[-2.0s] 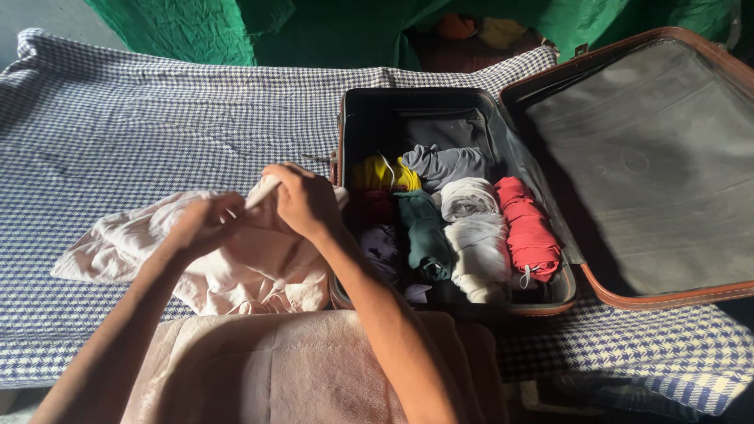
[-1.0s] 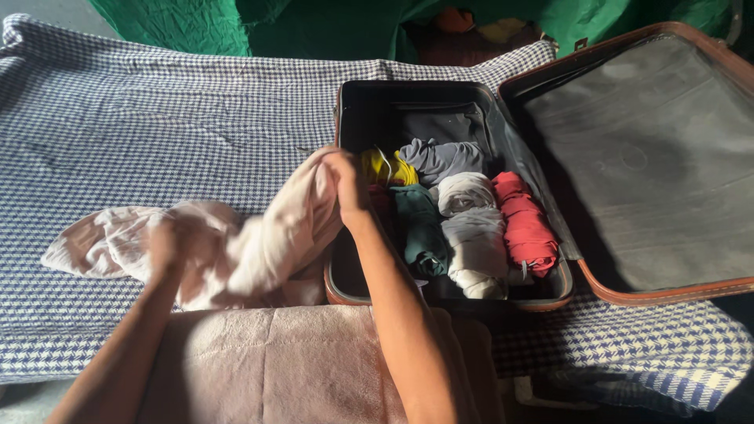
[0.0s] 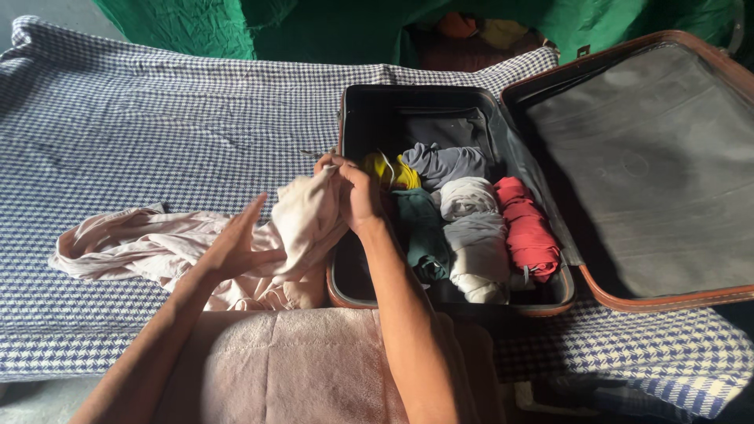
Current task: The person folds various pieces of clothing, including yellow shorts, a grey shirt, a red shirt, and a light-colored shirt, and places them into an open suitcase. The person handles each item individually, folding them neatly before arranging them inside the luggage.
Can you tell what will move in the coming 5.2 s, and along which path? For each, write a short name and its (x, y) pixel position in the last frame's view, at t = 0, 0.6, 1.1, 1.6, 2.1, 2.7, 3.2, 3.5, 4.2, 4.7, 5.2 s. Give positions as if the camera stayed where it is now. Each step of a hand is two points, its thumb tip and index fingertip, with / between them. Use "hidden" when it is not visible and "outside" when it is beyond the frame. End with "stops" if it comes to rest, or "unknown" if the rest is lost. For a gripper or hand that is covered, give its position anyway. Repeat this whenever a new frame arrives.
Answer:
pale pink shirt: (230, 251) (229, 245) (227, 253) (218, 249) (210, 217) (229, 237) (235, 237) (249, 246) (245, 252) (246, 253) (250, 246)
left hand: (286, 254)/(264, 189) (186, 206)/(178, 210) (242, 228)/(224, 199) (169, 184)/(176, 189) (74, 161)/(78, 160) (142, 171)/(147, 182) (212, 158)/(227, 165) (253, 169)/(268, 174) (266, 193)/(280, 190) (256, 211)/(256, 194) (251, 221)/(256, 202)
right hand: (341, 167)/(321, 169) (318, 226)/(301, 211) (244, 232)/(240, 202) (260, 210)/(260, 190) (321, 156)/(317, 145) (322, 146)/(324, 156) (294, 157)/(294, 149) (285, 170)/(286, 155) (284, 191)/(284, 177) (282, 201)/(276, 187) (292, 205)/(281, 184)

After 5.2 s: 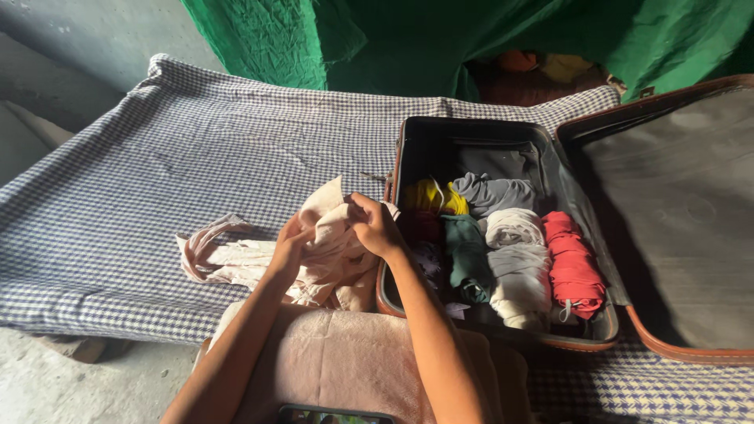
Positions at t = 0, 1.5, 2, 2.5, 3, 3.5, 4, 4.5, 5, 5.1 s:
pale pink shirt: (312, 253) (305, 263) (310, 258) (310, 263) (311, 266) (311, 265) (309, 263) (311, 259) (308, 240) (309, 228)
left hand: (315, 230)/(321, 213) (308, 239)/(312, 235) (290, 217)/(290, 220) (300, 240)/(302, 235) (294, 241)/(294, 233) (291, 239)/(302, 240) (283, 235)/(286, 230) (309, 234)/(300, 214) (282, 173)/(284, 171) (295, 154)/(296, 148)
right hand: (353, 219)/(345, 199) (356, 229)/(334, 224) (360, 223)/(354, 215) (362, 225)/(353, 214) (356, 238)/(344, 227) (359, 230)/(349, 226) (368, 228)/(353, 218) (373, 236)/(355, 216) (368, 177)/(366, 166) (365, 155)/(372, 146)

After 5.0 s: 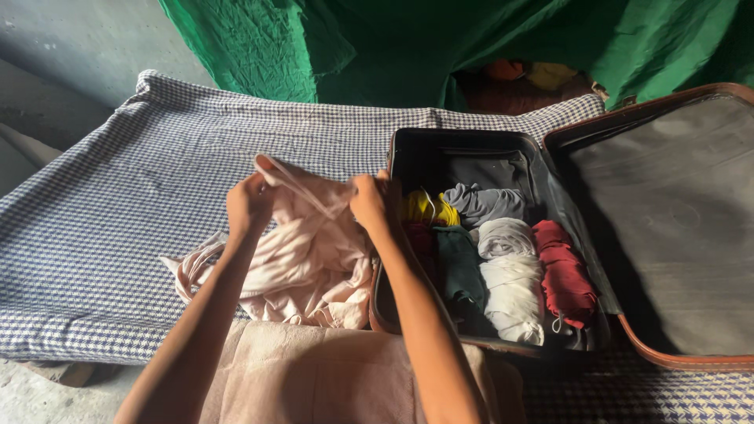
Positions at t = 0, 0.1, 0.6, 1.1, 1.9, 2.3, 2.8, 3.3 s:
pale pink shirt: (300, 253) (301, 241) (311, 171) (277, 163) (299, 185) (308, 230) (305, 235) (318, 219)
left hand: (273, 187)/(275, 184) (284, 168)/(286, 162) (246, 112)/(247, 110) (198, 67)/(192, 88) (251, 127)/(246, 127) (275, 195)/(277, 199) (324, 236)/(321, 209) (330, 250)/(308, 223)
right hand: (359, 189)/(356, 177) (356, 167)/(362, 158) (344, 135)/(349, 124) (309, 124)/(300, 128) (336, 160)/(340, 151) (351, 203)/(353, 199) (325, 214)/(335, 204) (354, 179)/(358, 174)

